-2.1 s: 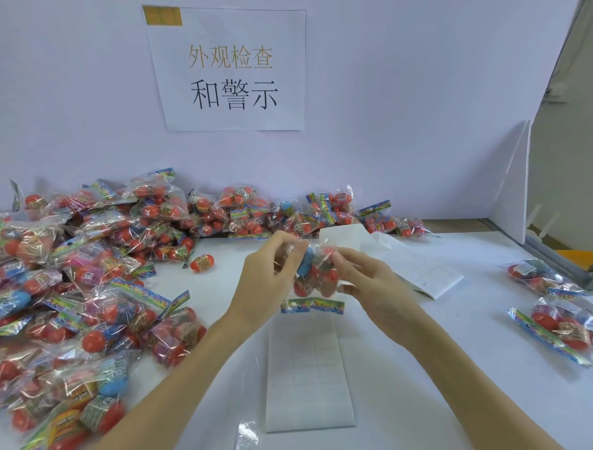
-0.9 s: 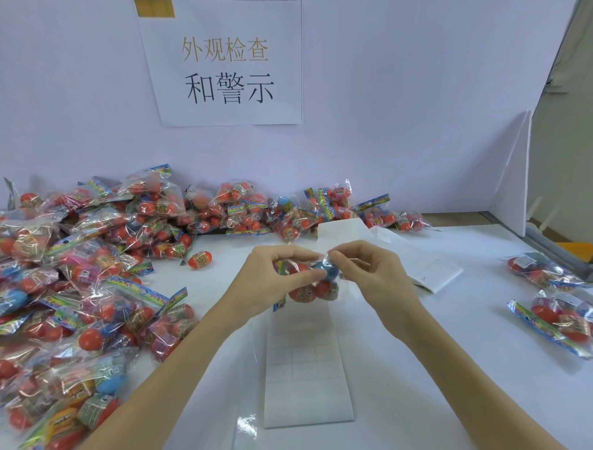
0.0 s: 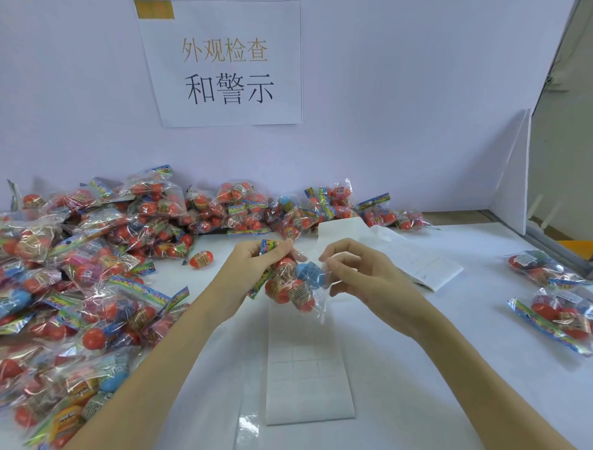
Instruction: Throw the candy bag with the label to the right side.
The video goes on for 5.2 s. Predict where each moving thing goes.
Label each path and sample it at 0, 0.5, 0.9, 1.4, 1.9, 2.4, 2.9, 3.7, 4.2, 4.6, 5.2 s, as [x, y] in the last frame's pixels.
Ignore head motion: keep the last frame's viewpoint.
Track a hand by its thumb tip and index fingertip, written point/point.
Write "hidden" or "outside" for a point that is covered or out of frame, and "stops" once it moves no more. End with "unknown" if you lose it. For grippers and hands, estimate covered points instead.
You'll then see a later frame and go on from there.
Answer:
clear candy bag with red, orange and light blue eggs: [293, 281] [291, 292] [279, 294] [277, 308] [271, 303] [267, 305] [307, 259] [323, 271] [307, 261] [328, 265] [330, 274]
left hand: [293, 240]/[303, 257] [305, 254]/[306, 272] [292, 249]/[292, 266] [292, 256]/[279, 276] [284, 247]/[272, 268] [283, 249]/[275, 270] [290, 224]/[290, 232] [302, 247]/[313, 246] [289, 238]/[293, 237] [335, 271]/[339, 255] [307, 251]/[314, 263]
right hand: [329, 262]/[322, 265] [319, 285]/[325, 282] [309, 295]/[310, 303] [310, 316]/[311, 323] [308, 307]/[307, 321] [307, 282]/[297, 294] [320, 270]/[321, 276] [339, 241]/[326, 246] [341, 247]/[352, 256] [345, 252]/[330, 258] [341, 250]/[328, 258]

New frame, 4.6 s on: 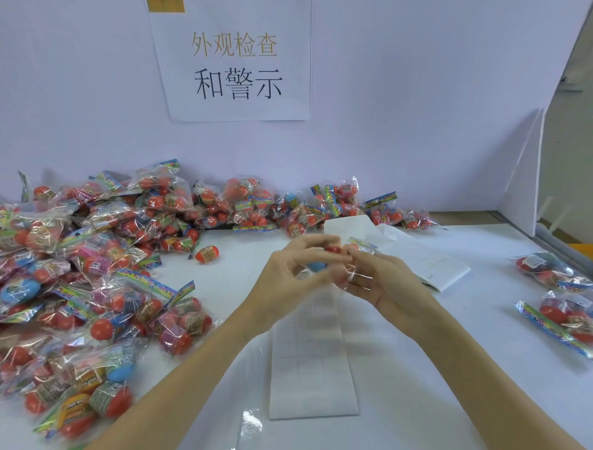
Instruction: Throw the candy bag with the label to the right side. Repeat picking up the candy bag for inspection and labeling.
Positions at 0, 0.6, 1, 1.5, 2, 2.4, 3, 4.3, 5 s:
clear candy bag with red, orange and light blue eggs: [334, 263] [336, 271] [333, 259] [320, 239] [306, 249] [270, 223] [275, 235] [284, 235] [285, 234]
left hand: [341, 269]/[346, 252] [313, 248]/[320, 260] [304, 247]/[316, 255] [310, 240]/[307, 242] [284, 230]/[301, 237] [267, 223]/[240, 186] [298, 272]/[296, 267] [295, 258]/[297, 271] [297, 257]/[297, 266]
right hand: [351, 250]/[336, 256] [348, 248]/[334, 256] [365, 231]/[344, 240] [355, 247]/[339, 243] [321, 281]/[318, 285] [341, 267]/[327, 261] [336, 278]/[315, 268] [320, 273]/[309, 263] [315, 275]/[309, 269]

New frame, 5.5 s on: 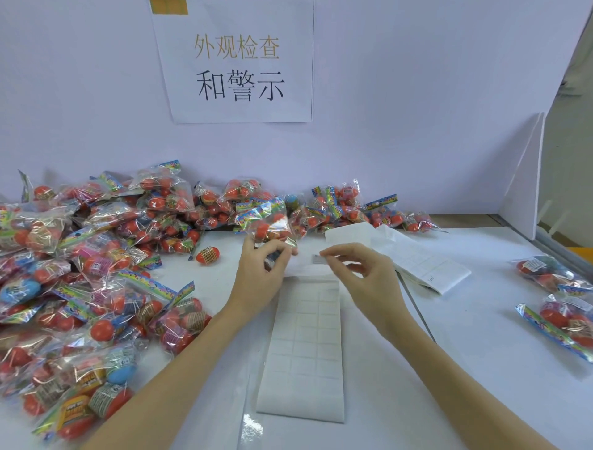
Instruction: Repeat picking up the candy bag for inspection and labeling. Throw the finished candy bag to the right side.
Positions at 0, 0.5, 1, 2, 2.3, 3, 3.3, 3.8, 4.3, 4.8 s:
clear candy bag with red, orange and light blue eggs: [269, 227] [296, 229] [307, 235] [316, 236] [317, 230] hidden hidden hidden hidden hidden
clear candy bag with red, pink and dark blue eggs: [158, 177] [158, 177] [158, 177] [158, 177] [158, 177] [158, 177] [158, 177] [156, 182] [173, 202] [204, 209]
left hand: [287, 250]/[296, 250] [299, 253]/[309, 239] [316, 256]/[322, 247] [324, 259]/[294, 209] [326, 255]/[305, 218] [244, 244]/[227, 227] [221, 247]/[200, 222] [186, 243]/[174, 226] [219, 252]/[174, 215] [229, 221]/[212, 224]
right hand: [331, 260]/[324, 254] [334, 253]/[335, 234] [331, 257]/[334, 239] [329, 258]/[326, 266] [341, 249]/[321, 253] [398, 218]/[364, 196] [352, 246]/[322, 241] [345, 258]/[316, 251] [336, 259]/[310, 260] [331, 263]/[309, 264]

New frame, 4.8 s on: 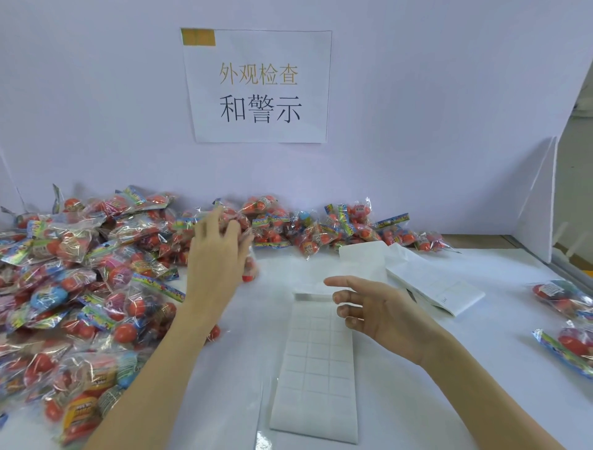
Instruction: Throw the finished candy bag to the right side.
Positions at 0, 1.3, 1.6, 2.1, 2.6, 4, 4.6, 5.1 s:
clear candy bag with red, pink and dark blue eggs: [225, 225] [333, 290] [334, 291] [327, 287] [329, 281] [336, 288] [346, 283] [359, 289]
left hand: [246, 236]/[230, 239] [308, 258]/[320, 267] [307, 257]/[313, 277] [297, 251]/[304, 274] [293, 243]/[298, 266] [309, 259]/[314, 258] [353, 292]/[353, 277] [335, 287]/[332, 279]
right hand: [345, 281]/[323, 281] [362, 261]/[349, 271] [363, 263]/[348, 269] [367, 255]/[342, 269] [351, 276]/[339, 274] [363, 261]/[342, 281] [364, 272]/[352, 269] [361, 268]/[352, 270]

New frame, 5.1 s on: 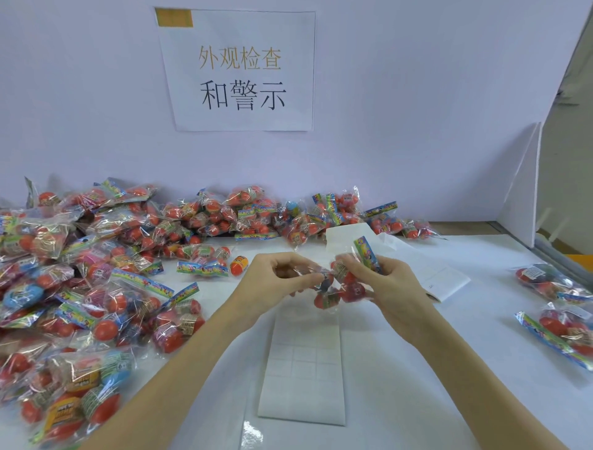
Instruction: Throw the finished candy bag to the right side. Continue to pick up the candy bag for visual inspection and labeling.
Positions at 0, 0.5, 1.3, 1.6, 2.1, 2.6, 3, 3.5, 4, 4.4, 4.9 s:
clear candy bag with red, pink and dark blue eggs: [343, 276] [334, 262] [312, 278] [306, 282] [307, 252] [264, 230] [283, 243] [291, 246] [288, 246] [260, 231] [302, 247]
left hand: [321, 276]/[319, 269] [299, 260]/[304, 263] [299, 241]/[303, 265] [293, 239]/[297, 261] [299, 251]/[296, 242] [275, 259]/[287, 251] [299, 278]/[296, 272] [295, 265]/[295, 282] [291, 264]/[291, 281] [271, 253]/[276, 232] [300, 267]/[314, 245]
right hand: [347, 257]/[339, 259] [348, 256]/[345, 253] [327, 274]/[324, 274] [338, 263]/[319, 277] [337, 276]/[324, 271] [329, 288]/[317, 275] [343, 275]/[331, 273] [318, 283]/[310, 268] [310, 286]/[310, 285] [332, 268]/[329, 262] [331, 272]/[331, 243]

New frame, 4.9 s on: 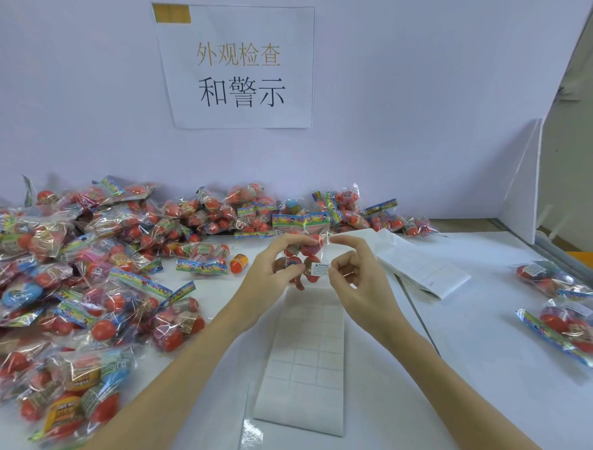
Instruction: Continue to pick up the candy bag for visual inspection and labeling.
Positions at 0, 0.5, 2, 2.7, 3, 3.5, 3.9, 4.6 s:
clear candy bag with red, pink and dark blue eggs: [302, 245] [302, 234] [311, 240] [464, 293] [561, 327] stops
white folded strip of sticker labels: [304, 355] [304, 355] [304, 355] [304, 355] [304, 355] [304, 335] [309, 313] [295, 258]
left hand: [299, 265]/[314, 243] [309, 261]/[309, 227] [320, 257]/[288, 199] [262, 254]/[258, 239] [257, 263]/[254, 260] [293, 263]/[294, 268] [282, 244]/[288, 242] [243, 234]/[240, 207]
right hand: [331, 270]/[331, 240] [365, 255]/[370, 227] [328, 259]/[326, 275] [424, 207]/[365, 207] [373, 234]/[347, 236] [329, 272]/[338, 265] [316, 288]/[320, 236] [348, 258]/[355, 259]

